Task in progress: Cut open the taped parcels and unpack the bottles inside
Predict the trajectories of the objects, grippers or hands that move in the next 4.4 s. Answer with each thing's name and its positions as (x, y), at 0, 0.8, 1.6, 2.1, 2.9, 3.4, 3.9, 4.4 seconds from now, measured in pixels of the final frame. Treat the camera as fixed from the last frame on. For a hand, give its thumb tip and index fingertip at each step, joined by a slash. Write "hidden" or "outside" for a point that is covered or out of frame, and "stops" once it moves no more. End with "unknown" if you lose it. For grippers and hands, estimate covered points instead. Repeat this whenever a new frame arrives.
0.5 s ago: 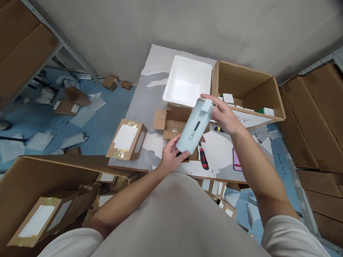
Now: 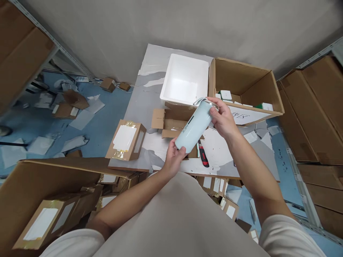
light blue bottle: (195, 126) (193, 130) (194, 130) (190, 148) (182, 150) (180, 152) hidden hidden
green and white bottle box: (193, 152) (193, 152) (193, 152) (177, 154) (177, 153) (177, 154) (179, 152) (179, 155)
left hand: (183, 147)/(181, 137) (174, 145)/(190, 145) (175, 148)/(187, 145) (184, 167)/(178, 142) (182, 159)/(180, 145) (182, 162)/(178, 144) stops

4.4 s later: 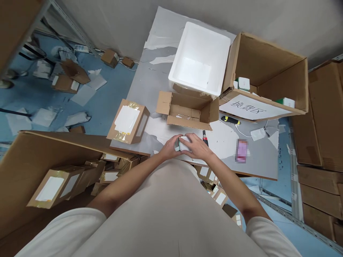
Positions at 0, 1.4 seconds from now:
green and white bottle box: (182, 144) (318, 63)
left hand: (184, 152)/(182, 134) (180, 128)/(182, 118)
right hand: (182, 152)/(179, 140) (340, 58)/outside

